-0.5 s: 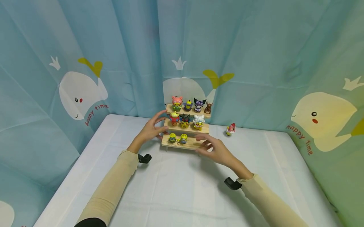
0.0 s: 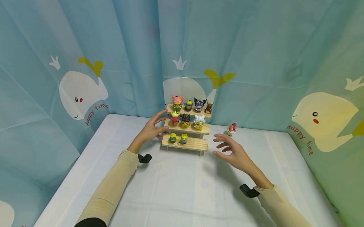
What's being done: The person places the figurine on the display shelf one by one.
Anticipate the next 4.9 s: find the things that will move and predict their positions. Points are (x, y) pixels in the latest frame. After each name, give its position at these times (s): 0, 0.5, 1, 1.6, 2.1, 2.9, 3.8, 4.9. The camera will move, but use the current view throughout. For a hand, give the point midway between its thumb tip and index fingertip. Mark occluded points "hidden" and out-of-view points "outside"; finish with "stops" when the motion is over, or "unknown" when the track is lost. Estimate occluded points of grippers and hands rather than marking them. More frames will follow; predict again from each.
right hand: (221, 144) (237, 143) (243, 138) (246, 129) (242, 127) (239, 127) (238, 128) (241, 134)

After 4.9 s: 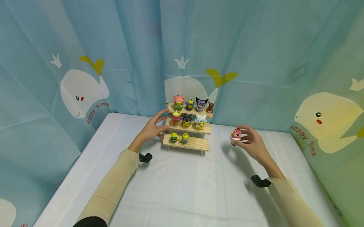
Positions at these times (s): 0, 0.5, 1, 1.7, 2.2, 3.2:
pink bear figurine: (236, 136) (232, 138) (218, 138) (202, 137) (200, 137) (199, 137)
right hand: (242, 134) (239, 137) (225, 137) (209, 137) (207, 137) (206, 136)

